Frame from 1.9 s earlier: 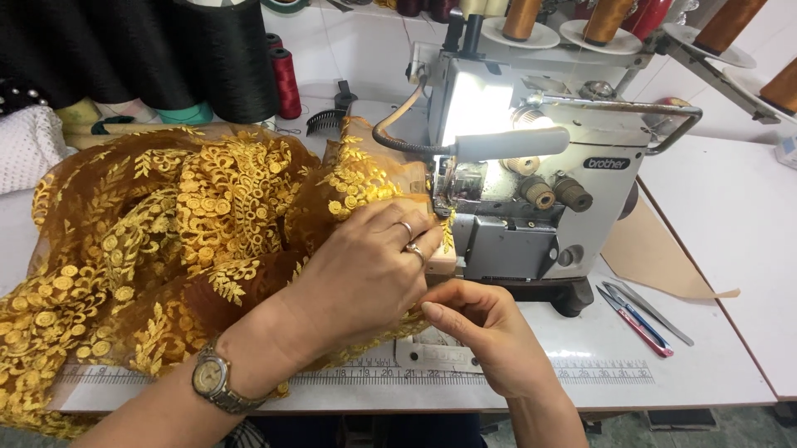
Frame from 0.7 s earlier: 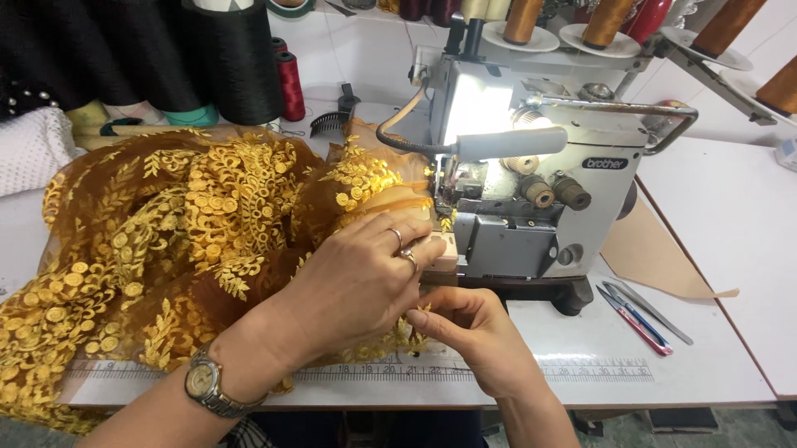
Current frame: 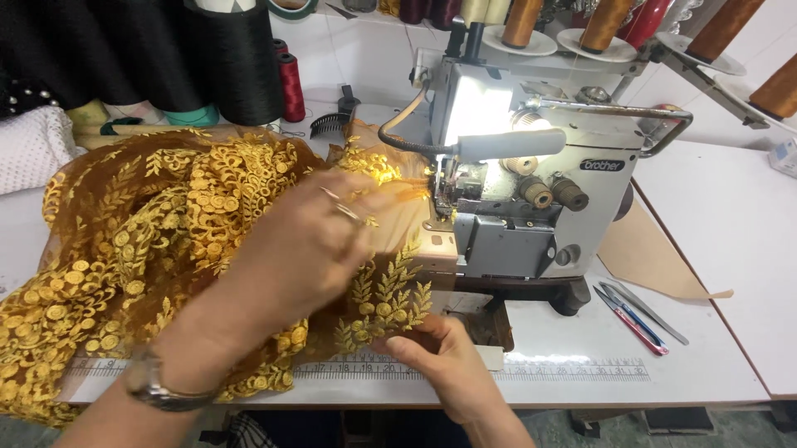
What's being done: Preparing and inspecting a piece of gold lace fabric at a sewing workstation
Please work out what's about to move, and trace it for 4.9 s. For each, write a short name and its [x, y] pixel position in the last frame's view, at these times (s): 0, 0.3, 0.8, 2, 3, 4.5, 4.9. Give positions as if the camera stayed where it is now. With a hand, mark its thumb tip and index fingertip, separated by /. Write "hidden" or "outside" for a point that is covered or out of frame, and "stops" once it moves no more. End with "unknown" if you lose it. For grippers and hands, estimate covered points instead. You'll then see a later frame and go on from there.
gold embroidered lace fabric: [218, 236] [210, 229] [209, 268] [219, 238] [211, 224] [224, 234] [226, 233]
left hand: [374, 235]/[384, 206] [319, 265]/[327, 204] [266, 177]/[305, 154] [405, 276]/[442, 253] [382, 162]/[405, 173] [428, 274]/[447, 256] [428, 268]/[450, 250]
right hand: [386, 342]/[377, 332] [367, 329]/[351, 316] [379, 340]/[364, 328] [383, 327]/[371, 340] [385, 322]/[371, 337] [389, 317]/[370, 326] [390, 313]/[367, 317]

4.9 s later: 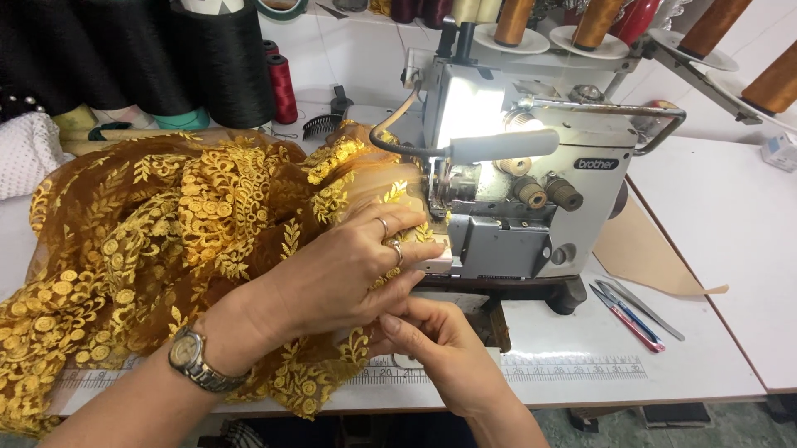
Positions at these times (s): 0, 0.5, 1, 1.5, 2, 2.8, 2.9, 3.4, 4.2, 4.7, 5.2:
gold embroidered lace fabric: [214, 243] [220, 240] [215, 236] [189, 238] [183, 217] [177, 198] [176, 201] [168, 200] [180, 206] [169, 225] [196, 252]
left hand: [421, 273]/[443, 254] [420, 256]/[444, 235] [417, 218]/[418, 222] [363, 111]/[354, 86] [327, 119]/[329, 115] [299, 120]/[302, 125] [302, 123]/[302, 123] [302, 126]/[311, 112] [296, 122]/[306, 102] [298, 177]/[276, 129] [377, 255]/[398, 227]
right hand: [384, 320]/[361, 324] [384, 316]/[366, 324] [391, 309]/[373, 317] [479, 263]/[454, 279] [465, 215]/[456, 233] [447, 238]/[441, 235] [449, 237]/[443, 236] [453, 237]/[448, 238] [452, 234]/[446, 237] [453, 234]/[446, 239] [461, 293]/[443, 308]

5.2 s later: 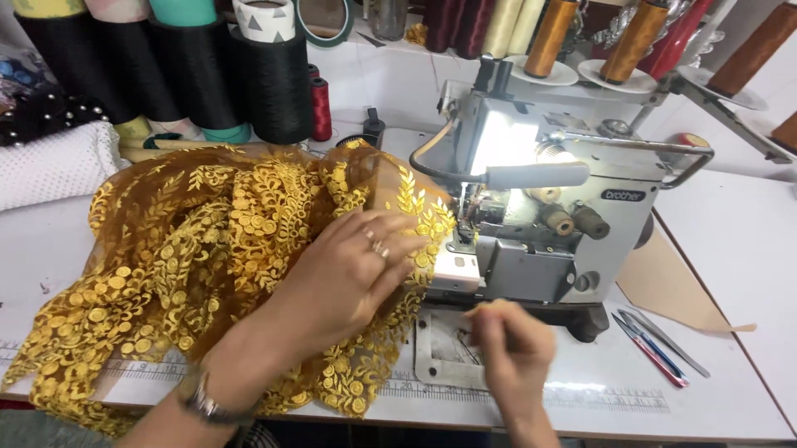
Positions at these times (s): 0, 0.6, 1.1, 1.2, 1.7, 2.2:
gold embroidered lace fabric: [249, 255] [244, 256] [244, 271] [239, 271] [252, 278] [263, 281]
left hand: [409, 268]/[430, 244] [410, 221]/[414, 217] [257, 367]/[268, 332] [255, 328]/[282, 318] [264, 236]/[237, 274] [283, 225]/[246, 265]
right hand: [485, 310]/[467, 323] [378, 351]/[410, 370] [399, 328]/[393, 351] [412, 317]/[386, 320] [450, 272]/[443, 288] [454, 263]/[443, 291]

